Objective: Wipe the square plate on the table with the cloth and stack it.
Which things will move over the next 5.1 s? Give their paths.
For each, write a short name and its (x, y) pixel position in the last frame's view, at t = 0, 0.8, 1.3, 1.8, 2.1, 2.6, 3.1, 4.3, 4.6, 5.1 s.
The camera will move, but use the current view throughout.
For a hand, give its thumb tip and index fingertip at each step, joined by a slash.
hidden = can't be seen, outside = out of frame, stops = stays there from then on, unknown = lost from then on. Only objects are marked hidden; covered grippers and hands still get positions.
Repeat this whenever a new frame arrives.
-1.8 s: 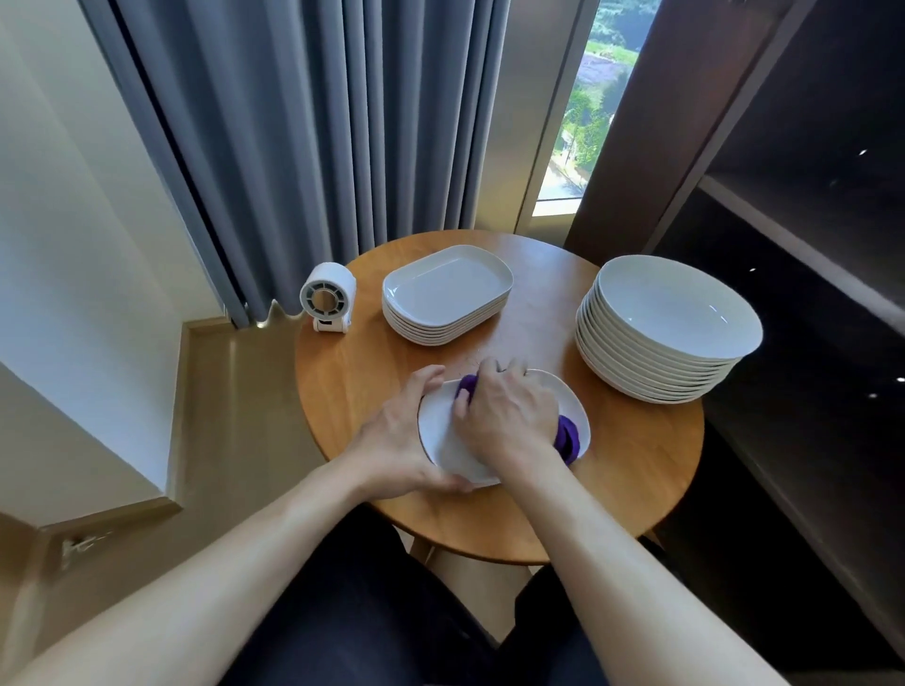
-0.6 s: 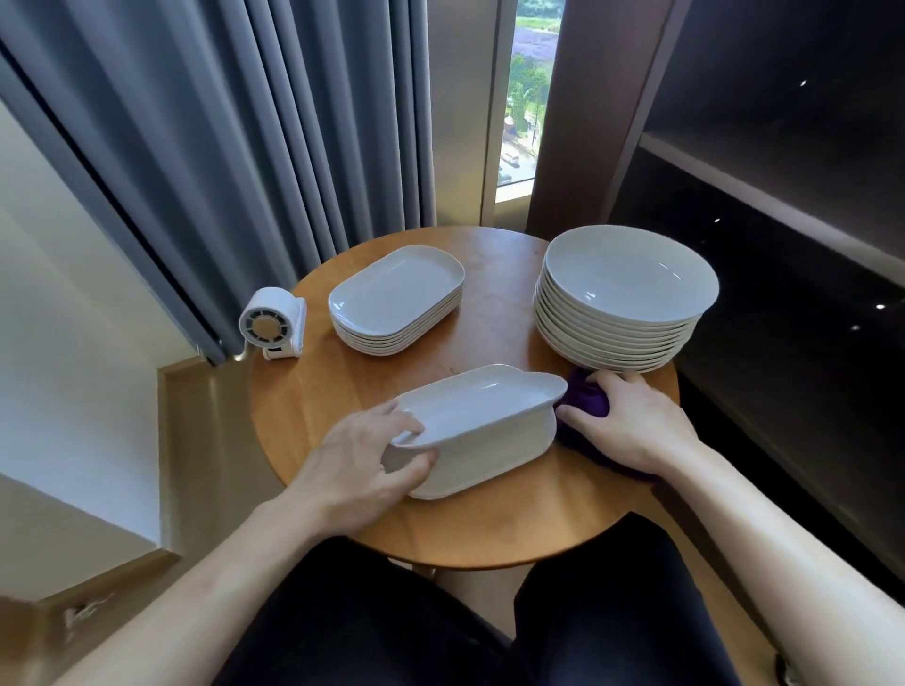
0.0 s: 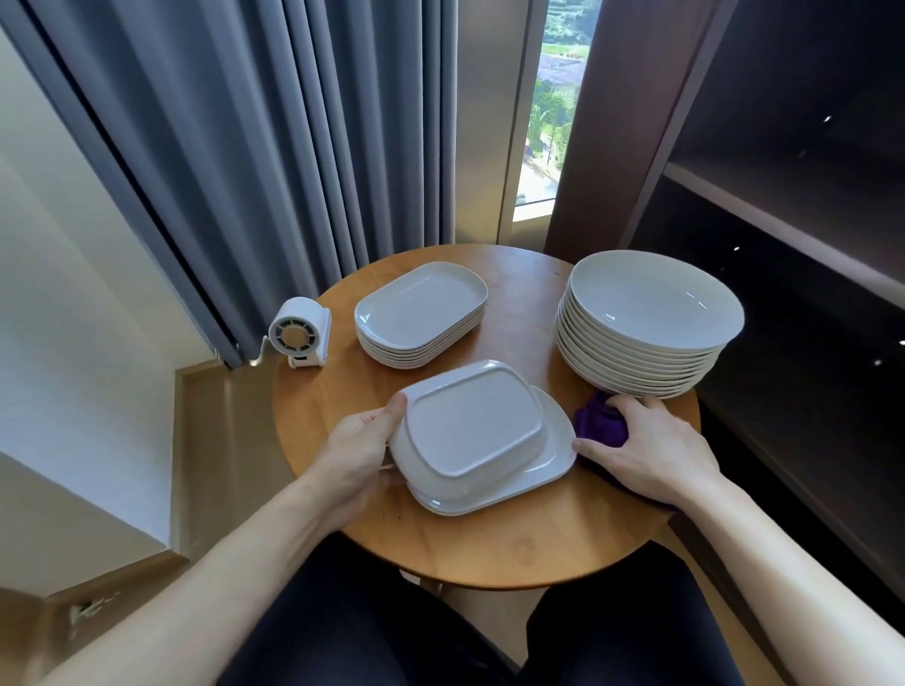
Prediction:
purple cloth: (600, 421) (494, 387) (447, 383) (534, 438) (403, 457) (495, 385) (606, 438) (596, 439) stops
white rounded rectangular plate: (470, 426) (466, 440) (461, 441) (474, 442) (480, 432) (466, 440) (470, 439) (427, 309) (421, 305) (421, 302)
left hand: (406, 390)/(434, 414) (408, 443)/(415, 410) (405, 447)/(409, 413) (412, 446)/(411, 404) (399, 419)/(413, 419) (402, 447)/(405, 411) (402, 446)/(413, 428) (385, 356)/(403, 356) (403, 362)/(415, 343) (431, 396)/(421, 359)
right hand: (570, 437)/(603, 400) (477, 392)/(503, 379) (437, 385)/(451, 373) (509, 440)/(548, 412) (385, 472)/(416, 443) (478, 388)/(505, 369) (593, 432)/(619, 406) stops

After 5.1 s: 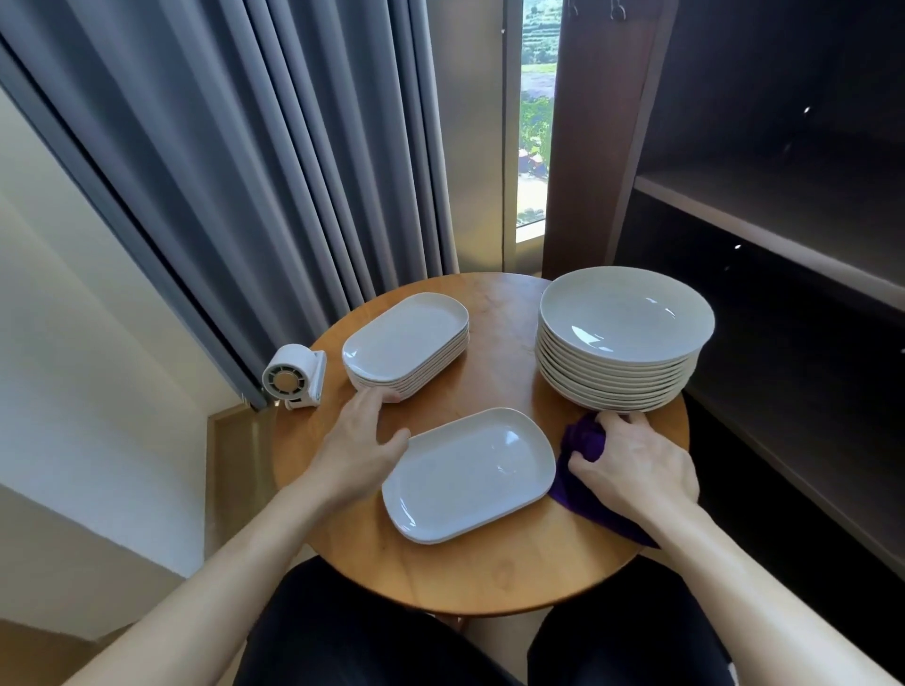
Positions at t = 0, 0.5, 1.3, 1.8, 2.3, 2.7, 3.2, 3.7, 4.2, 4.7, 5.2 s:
purple cloth: (581, 453) (516, 458) (419, 453) (460, 488) (459, 431) (481, 381) (406, 484) (445, 501) (597, 452) (584, 450) (582, 447)
white rounded rectangular plate: (468, 474) (427, 484) (418, 489) (415, 486) (410, 494) (418, 490) (427, 480) (419, 494) (452, 493) (443, 479) (438, 474)
left hand: (409, 428)/(399, 392) (420, 540)/(405, 438) (422, 543)/(406, 439) (424, 542)/(406, 443) (422, 541)/(400, 439) (423, 539)/(402, 441) (421, 546)/(410, 448) (421, 542)/(402, 446) (446, 551)/(449, 476) (463, 541)/(428, 498) (446, 515)/(447, 526)
right hand: (569, 446)/(594, 424) (503, 477)/(521, 419) (429, 458)/(429, 431) (469, 492)/(475, 473) (461, 440)/(474, 418) (494, 376)/(509, 347) (410, 522)/(398, 473) (456, 537)/(460, 495) (589, 482)/(608, 443) (575, 474)/(594, 433) (573, 468)/(592, 433)

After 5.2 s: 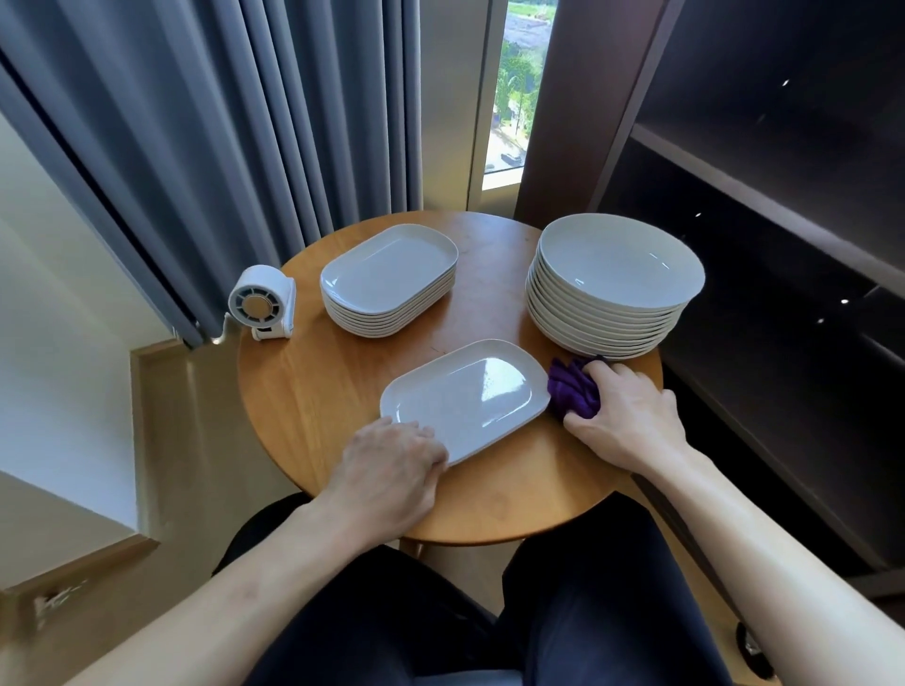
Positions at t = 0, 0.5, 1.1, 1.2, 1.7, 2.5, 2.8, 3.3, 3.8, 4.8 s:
purple cloth: (571, 389) (572, 390) (574, 387) (576, 381) (499, 326) (401, 331) (479, 319) (388, 391) (414, 343) (567, 383)
white rounded rectangular plate: (465, 403) (469, 394) (442, 389) (439, 388) (453, 391) (444, 393) (459, 389) (459, 378) (434, 382) (439, 391)
left hand: (448, 449)/(445, 460) (438, 465)/(438, 474) (373, 365)/(393, 374) (397, 371)/(398, 380) (435, 448)/(388, 369) (440, 451)/(388, 376) (446, 451)/(393, 370) (375, 424)/(396, 392) (405, 414)/(386, 385) (392, 457)/(371, 357)
right hand: (564, 408)/(581, 377) (562, 410)/(579, 378) (564, 409)/(582, 374) (564, 405)/(583, 378) (491, 352)/(503, 326) (398, 349)/(413, 338) (472, 337)/(489, 323) (374, 418)/(405, 396) (418, 362)/(430, 338) (557, 399)/(570, 373)

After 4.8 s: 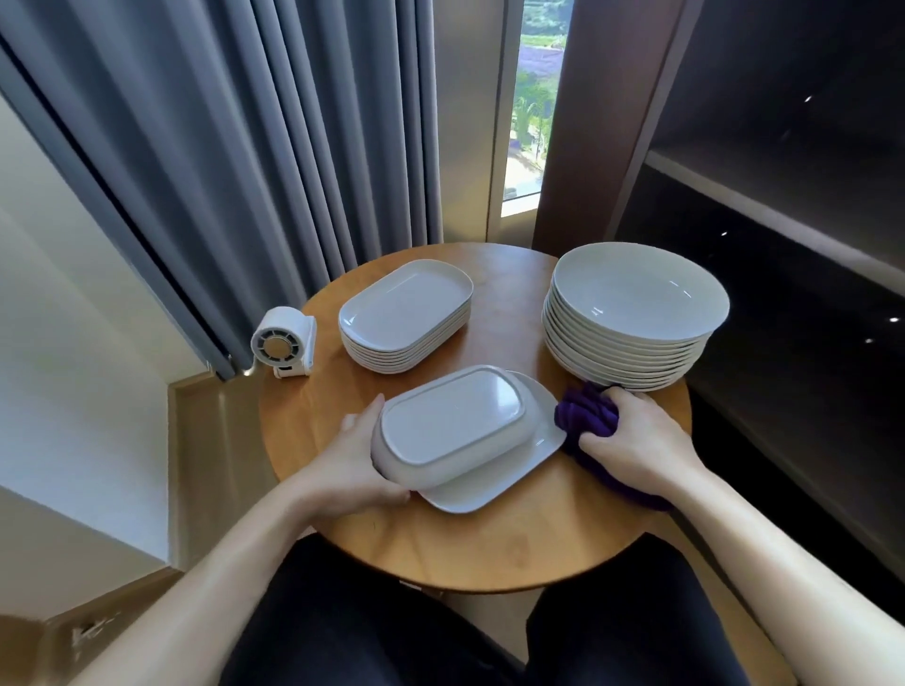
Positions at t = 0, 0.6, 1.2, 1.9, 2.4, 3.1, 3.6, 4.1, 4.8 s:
purple cloth: (587, 417) (586, 417) (586, 416) (583, 415) (586, 408) (458, 470) (490, 395) (419, 447) (493, 387)
white rounded rectangular plate: (457, 426) (461, 404) (428, 365) (389, 308) (406, 301) stops
white rounded rectangular plate: (502, 471) (502, 471) (502, 471) (502, 471) (502, 471) (481, 433) (466, 450) (492, 429) (472, 448)
left hand: (408, 497)/(388, 393) (438, 468)/(418, 401) (365, 377)/(379, 372) (352, 315)/(350, 324) (441, 485)/(392, 412) (480, 507)/(392, 402) (481, 515)/(393, 403) (487, 514)/(389, 400) (484, 515)/(399, 406)
right hand: (577, 435)/(591, 407) (576, 436)/(591, 403) (577, 435)/(591, 402) (574, 434)/(592, 396) (576, 425)/(593, 409) (459, 497)/(464, 470) (489, 405)/(501, 387) (415, 465)/(426, 442) (480, 417)/(507, 385)

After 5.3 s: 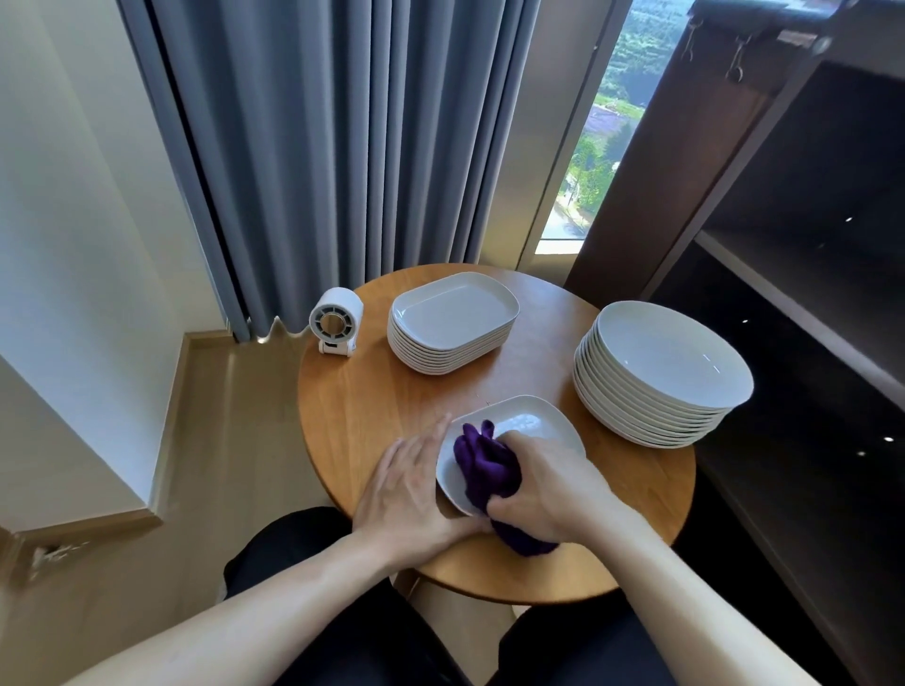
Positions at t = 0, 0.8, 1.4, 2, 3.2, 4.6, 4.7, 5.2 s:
purple cloth: (489, 471) (622, 450) (584, 452) (511, 443) (550, 426) (544, 440) stops
white rounded rectangular plate: (512, 450) (515, 431) (469, 425) (416, 404) (477, 449) (460, 381) (461, 345) (451, 305)
left hand: (500, 519)/(450, 409) (504, 445)/(481, 457) (425, 431)/(431, 435) (362, 381)/(387, 372) (416, 450)/(421, 442) (431, 406)/(430, 373) (426, 378)/(429, 349) (391, 343)/(422, 334)
right hand: (489, 499)/(504, 471) (610, 454)/(622, 442) (577, 470)/(590, 425) (516, 475)/(507, 425) (542, 419)/(553, 420) (542, 453)/(563, 427) stops

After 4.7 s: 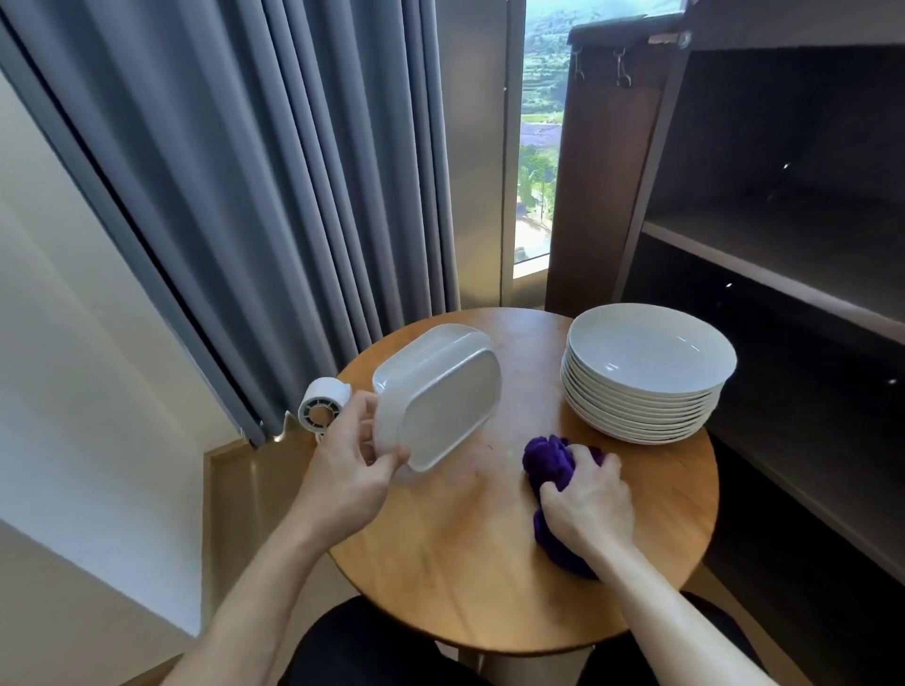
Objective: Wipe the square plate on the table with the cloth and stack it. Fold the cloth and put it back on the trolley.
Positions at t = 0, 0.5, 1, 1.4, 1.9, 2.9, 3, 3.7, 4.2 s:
purple cloth: (549, 470) (546, 469) (521, 442) (442, 517) (523, 433) (478, 580) (478, 581) (512, 590) outside
white rounded rectangular plate: (438, 403) (427, 363) stops
left hand: (408, 447)/(401, 421) (377, 418)/(403, 402) (413, 499)/(416, 439) (389, 517)/(398, 475) (377, 515)/(388, 492) (440, 569)/(429, 537) (440, 560)/(424, 544) (484, 596)/(501, 522) (554, 628)/(522, 614)
right hand: (550, 483)/(568, 450) (547, 479)/(564, 447) (524, 450)/(531, 425) (452, 540)/(433, 492) (521, 437)/(545, 414) (501, 571)/(495, 531) (531, 555)/(530, 518) (537, 628)/(527, 552) (623, 605)/(605, 537)

